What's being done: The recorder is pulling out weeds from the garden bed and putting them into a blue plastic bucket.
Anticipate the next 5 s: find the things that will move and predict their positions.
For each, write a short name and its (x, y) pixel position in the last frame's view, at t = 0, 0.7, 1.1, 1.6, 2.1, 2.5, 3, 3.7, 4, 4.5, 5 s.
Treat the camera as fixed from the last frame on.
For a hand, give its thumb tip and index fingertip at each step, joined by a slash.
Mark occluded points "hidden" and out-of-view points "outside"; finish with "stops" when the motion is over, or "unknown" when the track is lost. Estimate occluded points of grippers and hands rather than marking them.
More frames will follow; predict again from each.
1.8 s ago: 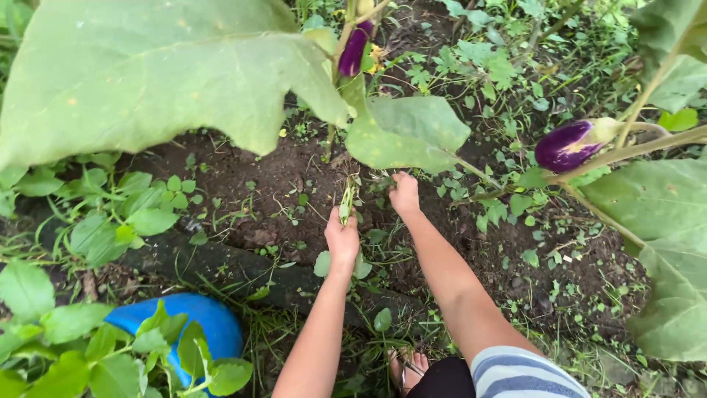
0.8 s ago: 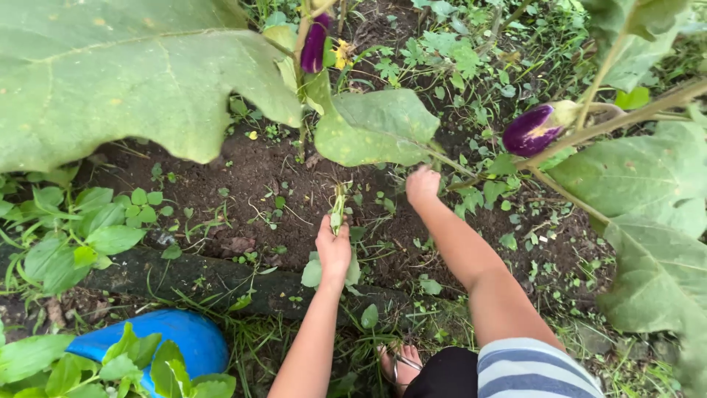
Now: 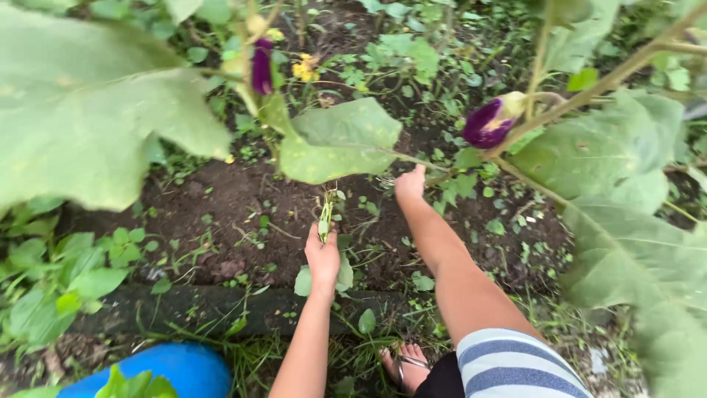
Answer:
bunch of pale-stemmed weeds with roots: (325, 222) (268, 239) (249, 246) (245, 248) (189, 261) (198, 257) (211, 252) (223, 244) (231, 239) stops
small weed clump with soil: (395, 180) (328, 206) (346, 204) (330, 201) (331, 227) (335, 213) (322, 231) (323, 240) (392, 250) (396, 256) (399, 230)
left hand: (332, 230)/(331, 225) (282, 246)/(280, 240) (266, 251)/(263, 246) (261, 254)/(259, 249) (203, 271)/(203, 266) (213, 268)/(211, 263) (222, 263)/(222, 259) (232, 259)/(231, 253) (240, 251)/(240, 245) stops
right hand: (404, 183)/(408, 184) (343, 205)/(340, 199) (346, 213)/(358, 192) (329, 210)/(334, 211) (332, 230)/(337, 232) (341, 224)/(332, 219) (327, 237)/(334, 239) (321, 247)/(325, 242) (388, 255)/(397, 255) (394, 267)/(392, 263) (396, 231)/(402, 222)

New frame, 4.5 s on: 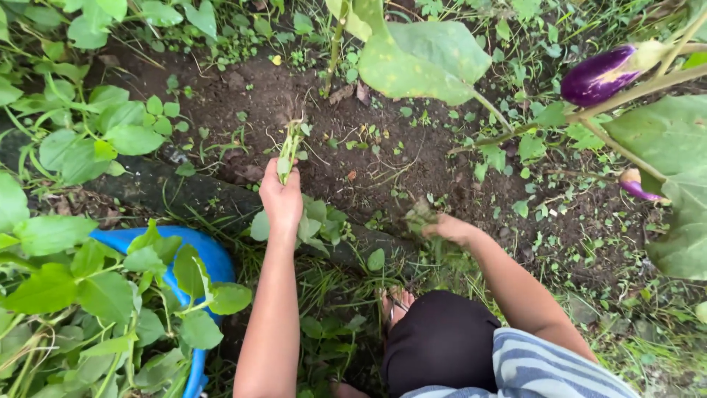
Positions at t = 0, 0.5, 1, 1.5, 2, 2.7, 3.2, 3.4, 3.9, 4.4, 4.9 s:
bunch of pale-stemmed weeds with roots: (288, 153) (292, 156) (230, 161) (203, 157) (191, 156) (226, 161) (140, 178) outside outside hidden hidden
small weed clump with soil: (425, 223) (434, 200) (415, 247) (286, 137) (260, 151) (324, 80) (207, 121) (104, 158) outside hidden hidden
left hand: (294, 171)/(295, 165) (295, 171)/(295, 166) (238, 178)/(235, 170) (212, 178)/(203, 165) (204, 171)/(200, 165) (231, 183)/(221, 170) (160, 190)/(145, 176) outside outside outside outside
right hand: (422, 233)/(418, 230) (432, 201)/(439, 193) (410, 253)/(408, 240) (290, 151)/(288, 135) (268, 164)/(266, 145) (317, 89)/(323, 72) (196, 124)/(196, 116) (61, 158)/(54, 133) (48, 367)/outside outside outside

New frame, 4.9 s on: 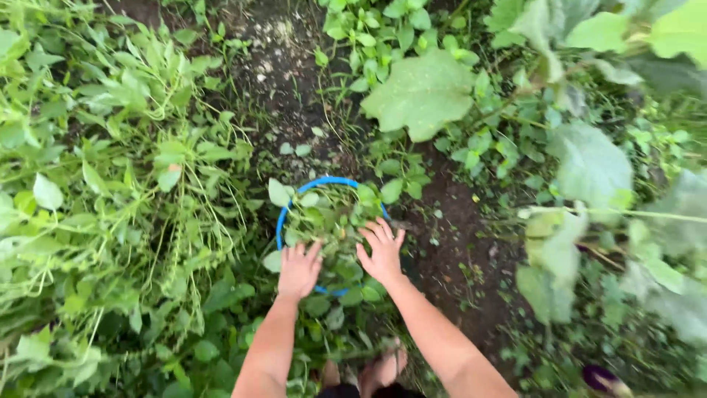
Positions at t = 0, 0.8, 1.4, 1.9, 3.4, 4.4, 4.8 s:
blue plastic bucket: (334, 235) (307, 252) (316, 250) (355, 205) (399, 373) (406, 360) (406, 360)
left hand: (319, 260)/(318, 240) (272, 290)/(266, 287) (253, 283)/(246, 269) (305, 188)/(299, 181) (427, 307)/(439, 302) (435, 273)/(444, 273) (467, 272)/(473, 273)
right hand: (357, 249)/(360, 236) (351, 270)/(353, 266) (359, 315)/(365, 306) (369, 257)/(371, 255) (373, 360)/(370, 365) unknown

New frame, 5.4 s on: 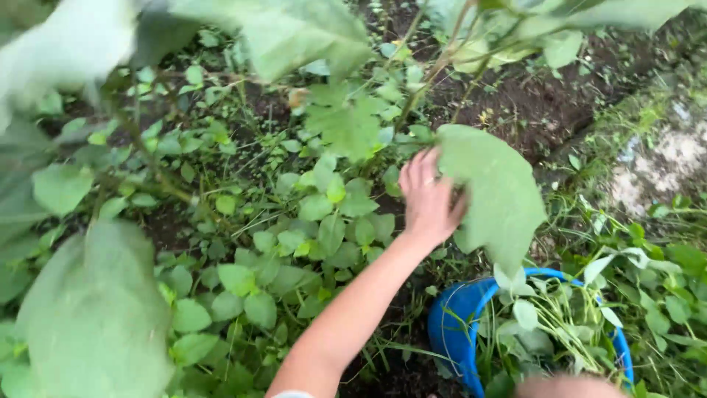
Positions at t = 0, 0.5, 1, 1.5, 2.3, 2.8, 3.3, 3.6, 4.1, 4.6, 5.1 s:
large eggplant leaf: (494, 193) (578, 123) (468, 40) (515, 47) (525, 108) stops
large branching leafy weed: (331, 199) (331, 199) (331, 199) (331, 199) (331, 199) (335, 194) (363, 181) (317, 193) (322, 228) (327, 239) (358, 253)
left hand: (459, 199)/(458, 163) (438, 175)/(468, 139) (342, 193)/(347, 178) (330, 184)/(336, 169) (304, 210)/(307, 204) (295, 227)/(298, 220) (301, 228)/(303, 219) (308, 228)/(310, 223) (307, 223)/(311, 217) (331, 230)/(332, 224) (328, 226)/(337, 221)
right hand: outside (482, 149)/(500, 114) (417, 80)/(420, 50) (461, 81)/(486, 59) (433, 170)/(432, 170) (334, 231)/(342, 204) (338, 216)/(344, 203) (334, 223)/(337, 212) (336, 230)/(334, 220) (352, 221)/(357, 219) (352, 234)/(355, 224)

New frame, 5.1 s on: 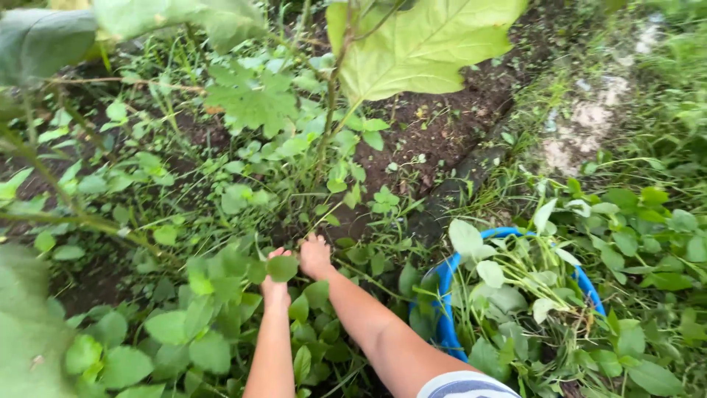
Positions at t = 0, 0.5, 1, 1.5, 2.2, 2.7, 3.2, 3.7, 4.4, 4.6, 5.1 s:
large branching leafy weed: (282, 263) (280, 281) (282, 274) (272, 272) (327, 238) (410, 195) (538, 206) (485, 224) (467, 182) stops
left hand: (273, 254)/(282, 248) (281, 276)/(278, 265) (280, 266)/(281, 259) (261, 265)/(244, 256) (304, 245)/(311, 238) (372, 245)/(333, 195) (419, 245)/(398, 192) (368, 245)/(366, 229) (291, 242)/(291, 232) (283, 247)/(282, 238) (282, 249)/(280, 241)
right hand: (298, 258)/(300, 247) (301, 275)/(302, 264) (300, 260)/(303, 256) (282, 280)/(289, 281) (346, 230)/(362, 238) (479, 189)/(486, 202) (633, 251)/(637, 240) (486, 305)/(489, 302) (319, 227)/(320, 225) (294, 234)/(292, 233) (319, 228)/(318, 219)

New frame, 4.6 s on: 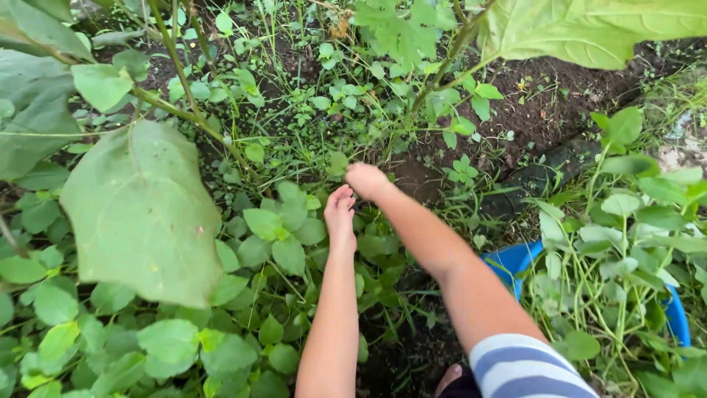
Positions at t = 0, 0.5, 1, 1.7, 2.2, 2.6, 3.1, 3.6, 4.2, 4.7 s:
thin leafy weed sprigs: (420, 127) (409, 139) (409, 179) (374, 189) (374, 154) (352, 187) (353, 206) (362, 214) (358, 217) (361, 210)
left hand: (348, 197)/(348, 186) (344, 198)/(344, 188) (352, 200)/(353, 189) (324, 201)/(328, 199) (356, 190)/(364, 179) (334, 199)/(332, 198) (347, 209)/(331, 196) (359, 223)/(350, 209) (354, 221)/(348, 211) (360, 218)/(339, 212)
right hand: (361, 184)/(358, 182) (385, 184)/(388, 174) (392, 205)/(394, 208) (403, 194)/(416, 198) (404, 180)/(399, 179) (379, 183)/(383, 180) (379, 152)/(381, 142) (403, 143)/(410, 129) (390, 136)/(400, 134) (374, 135)/(377, 133)

